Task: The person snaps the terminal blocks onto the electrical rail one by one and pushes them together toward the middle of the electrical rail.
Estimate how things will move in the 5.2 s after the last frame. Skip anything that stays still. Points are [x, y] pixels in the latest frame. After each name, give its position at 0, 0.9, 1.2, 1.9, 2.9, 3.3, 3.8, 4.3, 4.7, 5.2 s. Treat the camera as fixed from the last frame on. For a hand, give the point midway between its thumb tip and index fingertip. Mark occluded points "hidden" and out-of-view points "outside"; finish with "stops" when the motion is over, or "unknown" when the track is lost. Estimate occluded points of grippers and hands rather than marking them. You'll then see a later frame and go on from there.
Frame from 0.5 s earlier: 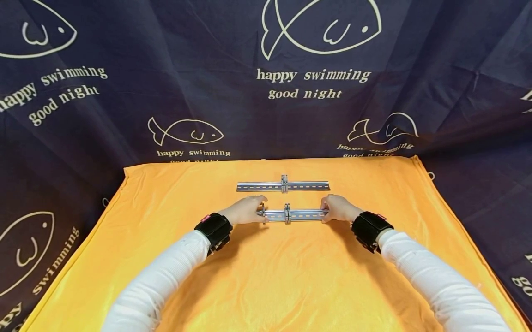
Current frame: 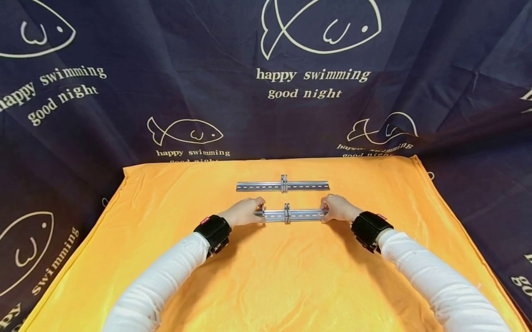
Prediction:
gray terminal block: [263, 214] [275, 214] [278, 214] [282, 214] [284, 213] [284, 213] [284, 212] [284, 212] [283, 208] [283, 205]
left hand: [263, 213] [274, 213] [278, 213] [282, 213] [276, 212] [258, 215] [248, 221] [248, 221] [248, 217] [248, 212]

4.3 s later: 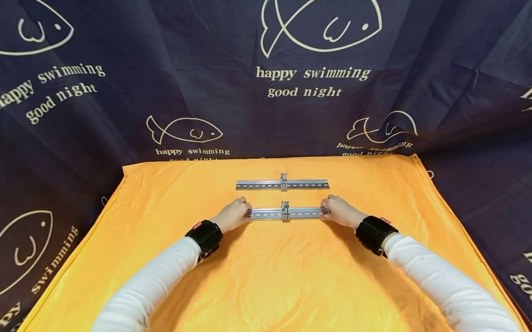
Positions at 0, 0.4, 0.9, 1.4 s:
slotted metal rail: [283, 214] [283, 210] [283, 205] [284, 202]
left hand: [247, 220] [248, 216] [248, 211] [248, 208]
right hand: [320, 217] [319, 212] [318, 207] [317, 205]

